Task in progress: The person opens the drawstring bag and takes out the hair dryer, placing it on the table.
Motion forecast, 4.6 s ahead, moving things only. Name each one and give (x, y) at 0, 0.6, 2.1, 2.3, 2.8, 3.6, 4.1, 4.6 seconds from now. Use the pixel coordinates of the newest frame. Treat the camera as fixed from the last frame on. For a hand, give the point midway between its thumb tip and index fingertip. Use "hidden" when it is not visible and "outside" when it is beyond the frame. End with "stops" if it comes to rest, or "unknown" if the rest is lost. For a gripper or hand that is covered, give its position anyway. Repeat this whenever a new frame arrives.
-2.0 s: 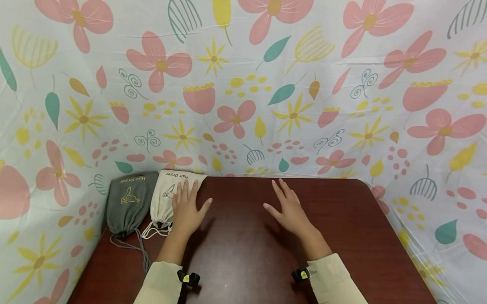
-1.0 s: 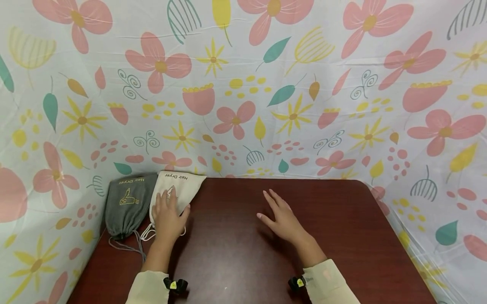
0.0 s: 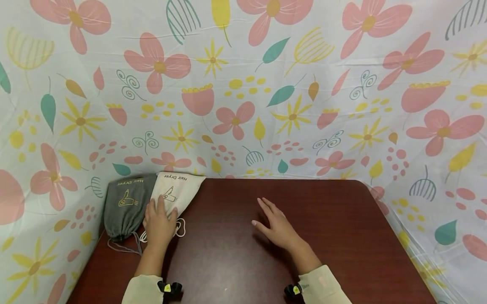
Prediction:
cream drawstring bag: (171, 197) (173, 197) (184, 199) (187, 199) (194, 199) (208, 201) (215, 201) (223, 201)
left hand: (175, 202) (179, 202) (194, 214) (198, 216) (206, 218) (221, 221) (228, 222) (233, 222)
right hand: (264, 210) (260, 213) (251, 219) (250, 220) (245, 222) (240, 228) (238, 229) (242, 226)

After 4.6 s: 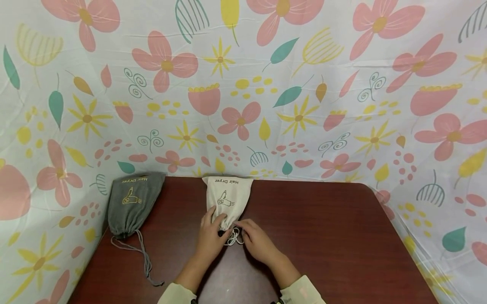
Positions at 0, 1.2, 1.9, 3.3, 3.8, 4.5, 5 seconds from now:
left hand: (236, 223) (234, 226) (236, 227) (236, 227) (234, 228) (231, 229) (227, 228)

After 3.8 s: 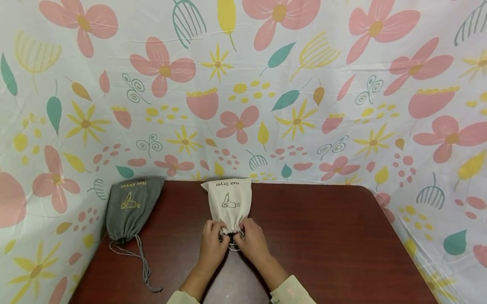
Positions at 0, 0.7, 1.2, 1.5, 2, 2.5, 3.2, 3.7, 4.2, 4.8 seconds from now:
left hand: (233, 231) (230, 232) (226, 232) (225, 234) (226, 234) (226, 234) (222, 233) (221, 233) stops
right hand: (248, 233) (251, 233) (253, 232) (255, 232) (253, 231) (254, 231) (258, 230) (261, 230) (265, 229) (267, 227)

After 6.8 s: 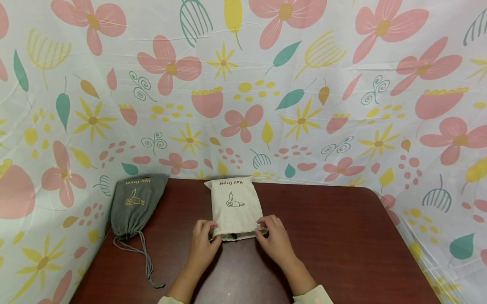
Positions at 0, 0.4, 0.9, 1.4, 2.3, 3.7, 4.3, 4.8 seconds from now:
left hand: (227, 231) (229, 229) (229, 229) (230, 230) (236, 234) (237, 243) (243, 238) (240, 235)
right hand: (264, 228) (253, 240) (251, 236) (247, 229) (245, 224) (247, 237) stops

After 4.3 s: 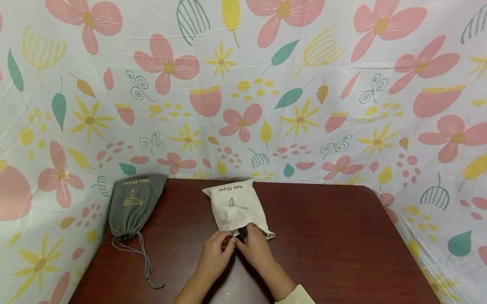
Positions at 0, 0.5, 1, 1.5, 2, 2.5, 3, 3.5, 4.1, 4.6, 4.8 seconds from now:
cream drawstring bag: (237, 207) (237, 208) (236, 210) (236, 212) (235, 214) (233, 214) (232, 217) (232, 217) (237, 220) (245, 223) (247, 224)
white hair dryer with black cord: (239, 233) (236, 233) (234, 234) (230, 235) (225, 237) (220, 235) (214, 234) (213, 234) (215, 238) stops
left hand: (242, 238) (239, 235) (239, 235) (240, 233) (236, 234) (227, 229) (222, 227) (224, 227) (227, 228) (230, 230) (231, 231)
right hand: (246, 237) (246, 238) (246, 238) (243, 243) (238, 247) (244, 250) (259, 236) (268, 220) (274, 210) (281, 208) (284, 208)

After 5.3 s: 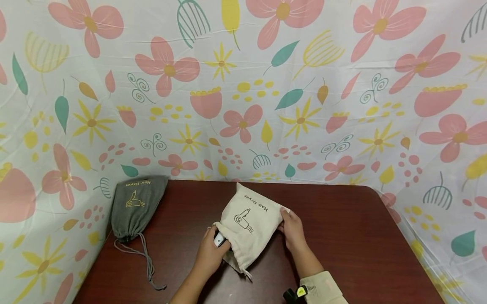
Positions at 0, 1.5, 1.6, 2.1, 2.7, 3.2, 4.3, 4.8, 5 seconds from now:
cream drawstring bag: (249, 225) (255, 225) (255, 225) (258, 225) (262, 223) (265, 222) (269, 221) stops
left hand: (232, 232) (235, 236) (236, 236) (237, 237) (237, 237) stops
right hand: (288, 208) (298, 206) (299, 206) (302, 206) (308, 204) (310, 205) (316, 205) (320, 204) (322, 204)

